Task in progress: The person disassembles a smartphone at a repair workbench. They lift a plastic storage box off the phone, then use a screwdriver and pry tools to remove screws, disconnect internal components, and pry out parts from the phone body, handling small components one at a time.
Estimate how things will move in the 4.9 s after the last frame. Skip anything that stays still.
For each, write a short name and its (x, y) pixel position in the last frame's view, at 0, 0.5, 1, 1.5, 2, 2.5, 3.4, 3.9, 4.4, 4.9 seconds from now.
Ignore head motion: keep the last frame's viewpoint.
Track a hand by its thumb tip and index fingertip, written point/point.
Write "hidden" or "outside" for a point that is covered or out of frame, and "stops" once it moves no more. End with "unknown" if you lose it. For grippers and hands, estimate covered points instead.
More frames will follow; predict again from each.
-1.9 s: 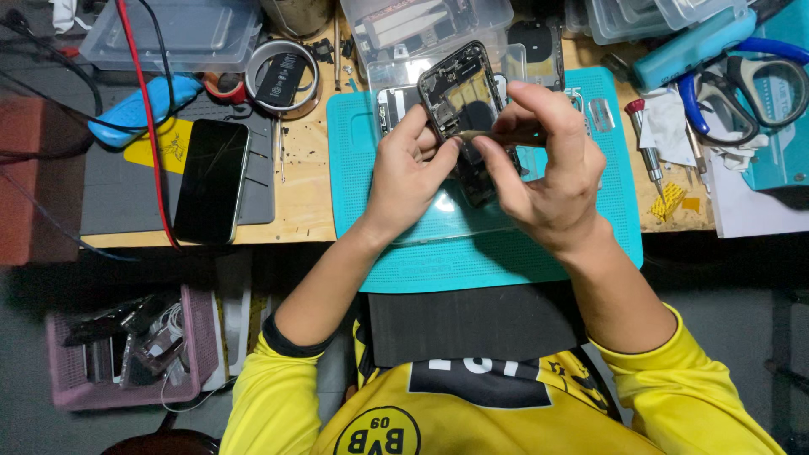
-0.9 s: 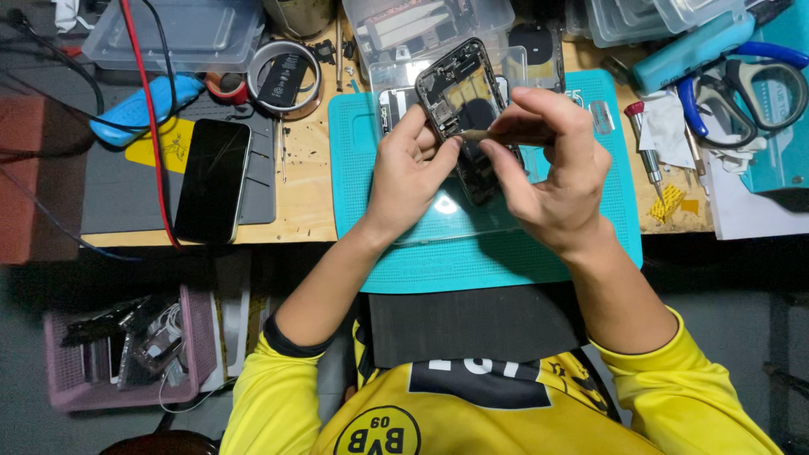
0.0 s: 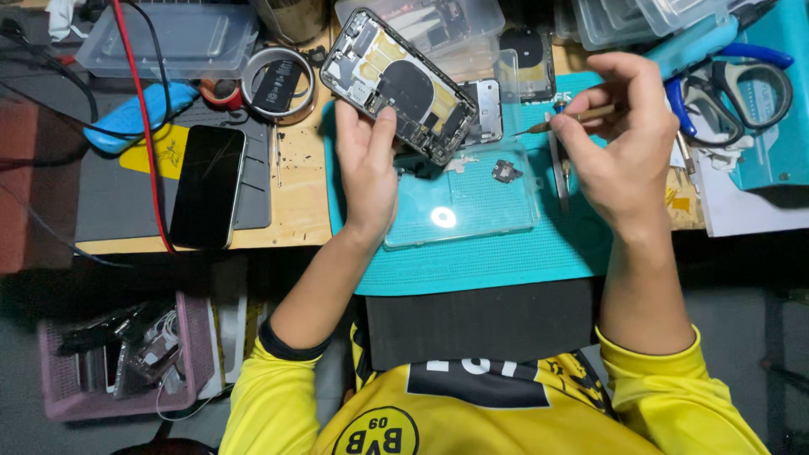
opened smartphone housing: (398, 87) (419, 99) (419, 100) (420, 101) (438, 109) (444, 113) (450, 122) (455, 122) stops
gold precision screwdriver: (571, 119) (580, 153) (579, 156) (579, 136) (532, 159) (534, 167) stops
curved metal tweezers: (565, 171) (565, 171) (565, 171) (565, 171) hidden hidden (502, 139) (488, 146) stops
phone logic board: (398, 124) (417, 136) (417, 138) (419, 138) (431, 145) (435, 148) (437, 154) (445, 152) stops
left hand: (388, 110)/(372, 71) (408, 122)/(393, 75) (408, 121)/(391, 75) (410, 122)/(393, 75) (423, 134)/(423, 91) (429, 136)/(430, 95) (428, 122)/(435, 98) (430, 126)/(439, 101) (426, 123)/(446, 110) (420, 119)/(437, 124)
right hand: (559, 120)/(590, 78) (571, 161)/(581, 143) (570, 161)/(579, 147) (576, 137)/(585, 127) (543, 152)/(551, 149) (559, 134)/(568, 129) (504, 141)/(497, 122) (488, 150)/(485, 132) (489, 152)/(487, 139) (488, 152)/(485, 141)

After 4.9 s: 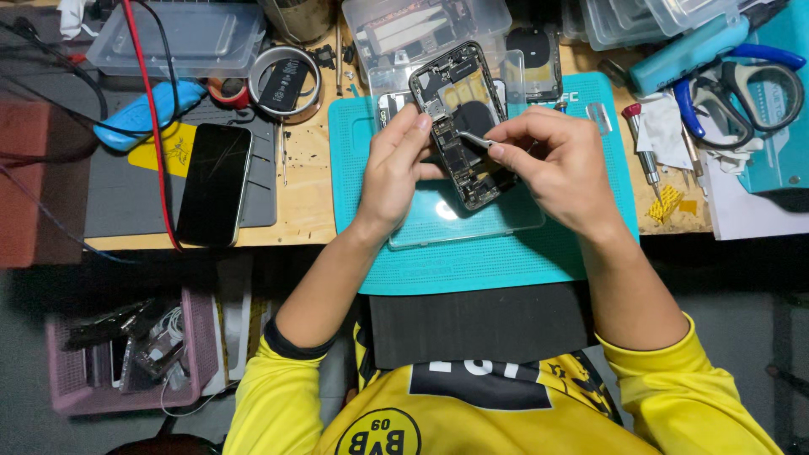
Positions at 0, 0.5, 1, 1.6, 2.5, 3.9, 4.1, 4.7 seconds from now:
opened smartphone housing: (465, 125) (464, 125) (464, 128) (466, 134) (416, 90) (346, 112) (364, 105) (462, 154)
curved metal tweezers: (493, 147) (492, 147) (488, 149) (492, 150) (610, 88) (493, 82) (496, 85) (553, 80)
phone logic board: (451, 152) (450, 152) (450, 155) (451, 158) (564, 90) (460, 92) (463, 94) hidden
left hand: (425, 118)/(443, 123) (432, 120)/(447, 113) (432, 122)/(448, 115) (428, 117)/(436, 130) (363, 95)/(386, 72) (343, 144)/(320, 89) (358, 137)/(343, 82) (440, 126)/(465, 95)
right hand: (493, 151)/(490, 140) (492, 151)/(490, 139) (489, 152)/(486, 142) (495, 155)/(493, 143) (614, 99)/(618, 94) (498, 87)/(499, 80) (498, 87)/(499, 78) (520, 99)/(521, 117)

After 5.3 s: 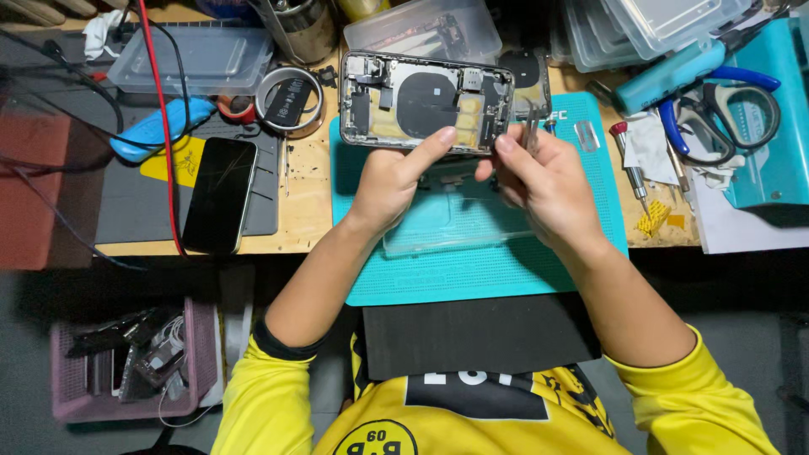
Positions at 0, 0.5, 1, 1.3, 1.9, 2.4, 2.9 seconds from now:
opened smartphone housing: (426, 104) (456, 132) (462, 165) (462, 179) (472, 203) (469, 198) (459, 191)
curved metal tweezers: (530, 133) (544, 141) (550, 129) (549, 129) (515, 164) (519, 163) (520, 152)
left hand: (445, 137)/(458, 126) (467, 163)/(456, 91) (463, 173)/(481, 111) (464, 187)/(491, 125) (475, 210)/(496, 177) (472, 202)/(494, 136) (463, 191)/(474, 121)
right hand: (504, 138)/(498, 147) (526, 145)/(529, 108) (541, 138)/(542, 106) (551, 146)/(553, 121) (514, 165)/(519, 151) (513, 169)/(521, 146) (509, 152)/(518, 135)

